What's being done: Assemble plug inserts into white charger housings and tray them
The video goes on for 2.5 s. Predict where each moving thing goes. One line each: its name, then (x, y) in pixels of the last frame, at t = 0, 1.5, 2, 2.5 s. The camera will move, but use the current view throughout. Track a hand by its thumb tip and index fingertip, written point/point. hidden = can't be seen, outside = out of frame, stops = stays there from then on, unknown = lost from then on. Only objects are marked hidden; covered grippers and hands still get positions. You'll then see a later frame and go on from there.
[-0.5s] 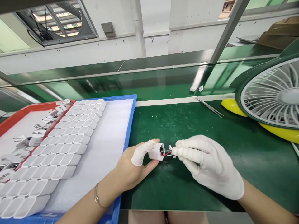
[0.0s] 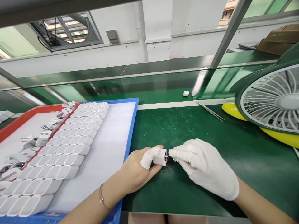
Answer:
white charger housing: (160, 157) outside hidden hidden
plug insert with wires: hidden hidden (32, 145) (0, 132)
left hand: (159, 164)/(163, 150) outside/(3, 107) (33, 138)/(34, 139) (14, 129)/(21, 124)

